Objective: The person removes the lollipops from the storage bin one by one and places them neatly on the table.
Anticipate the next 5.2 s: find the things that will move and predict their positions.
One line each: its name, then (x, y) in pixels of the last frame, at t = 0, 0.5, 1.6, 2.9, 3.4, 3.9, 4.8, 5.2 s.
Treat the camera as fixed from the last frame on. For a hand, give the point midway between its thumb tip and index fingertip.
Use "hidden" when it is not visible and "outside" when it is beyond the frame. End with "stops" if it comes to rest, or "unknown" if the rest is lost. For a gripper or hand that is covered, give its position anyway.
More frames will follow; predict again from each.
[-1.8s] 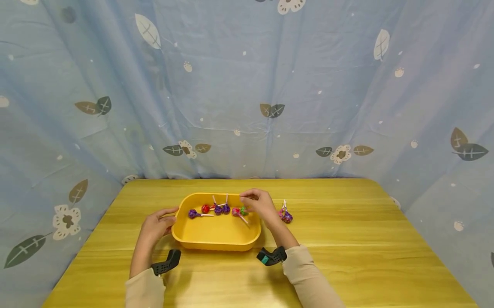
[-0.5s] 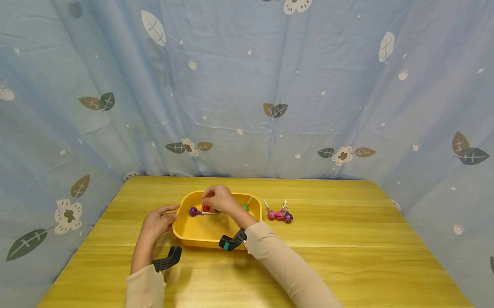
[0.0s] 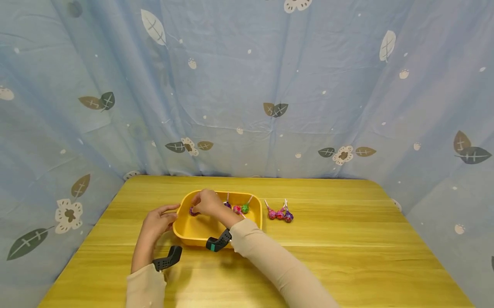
purple lollipop: (193, 212) (191, 214) (195, 216) (228, 212) (241, 212) (262, 204) (283, 200) (294, 204)
right hand: (189, 208) (187, 216) (191, 217) (223, 211) (236, 211) (258, 202) (281, 198) (291, 201)

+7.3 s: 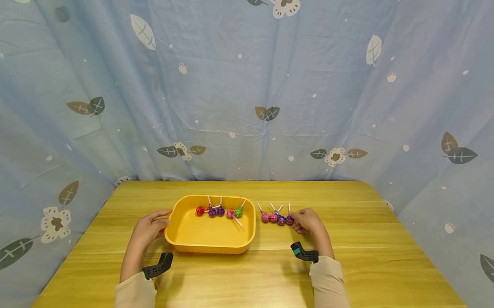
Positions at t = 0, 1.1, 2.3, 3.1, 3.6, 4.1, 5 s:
red lollipop: (200, 211) (200, 211) (200, 211) (196, 221) (201, 236) (204, 237) (215, 229)
right hand: (289, 217) (272, 205) (204, 210) (196, 219) (196, 232) (198, 234) (210, 226)

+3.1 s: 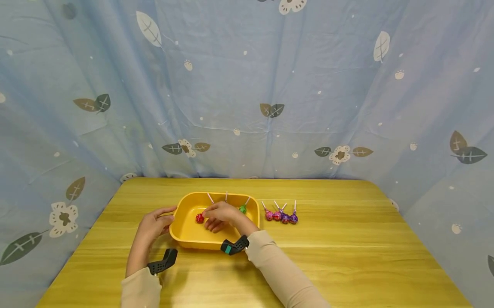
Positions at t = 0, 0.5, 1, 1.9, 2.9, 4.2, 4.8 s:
red lollipop: (201, 218) (205, 232) (208, 234) (219, 226) (244, 218) (296, 207) (302, 215)
right hand: (200, 216) (200, 229) (202, 231) (214, 223) (239, 214) (293, 203) (300, 211)

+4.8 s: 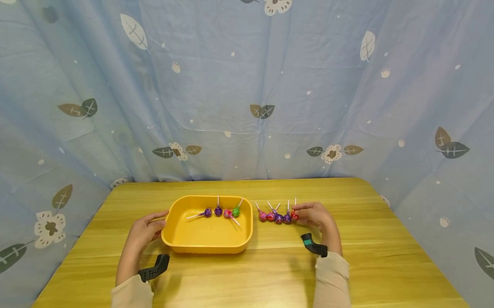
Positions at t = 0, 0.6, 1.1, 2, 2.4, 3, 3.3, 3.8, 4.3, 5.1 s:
purple lollipop: (207, 213) (207, 213) (207, 213) (207, 213) (207, 213) (207, 213) (207, 213) (207, 213) (202, 222) (196, 228)
right hand: (293, 211) (294, 214) (294, 215) (297, 210) (286, 202) (243, 201) (221, 207) (206, 212) (204, 219) (194, 225)

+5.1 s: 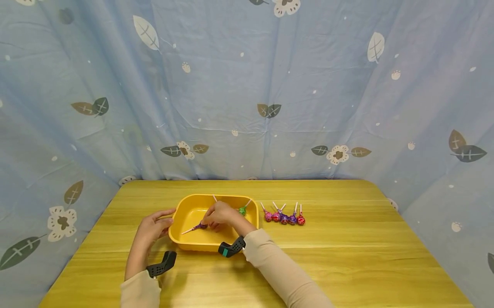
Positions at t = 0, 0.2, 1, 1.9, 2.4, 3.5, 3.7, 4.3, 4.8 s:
purple lollipop: (202, 226) (202, 228) (207, 226) (230, 220) (248, 215) (296, 214) (305, 213) (314, 218) (309, 221)
right hand: (200, 224) (200, 225) (205, 226) (230, 219) (247, 215) (297, 214) (307, 215) (315, 218) (311, 220)

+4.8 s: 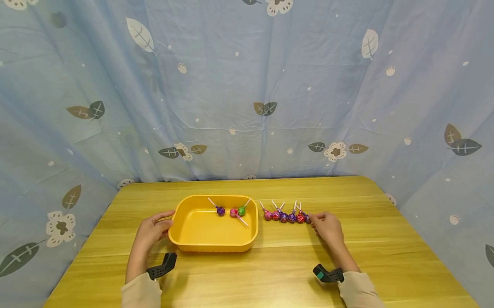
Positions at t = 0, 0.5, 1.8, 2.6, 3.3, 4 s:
purple lollipop: (221, 210) (221, 210) (221, 210) (221, 210) (219, 211) (215, 220)
right hand: (310, 218) (310, 218) (264, 207) (225, 199) (215, 210) (213, 219)

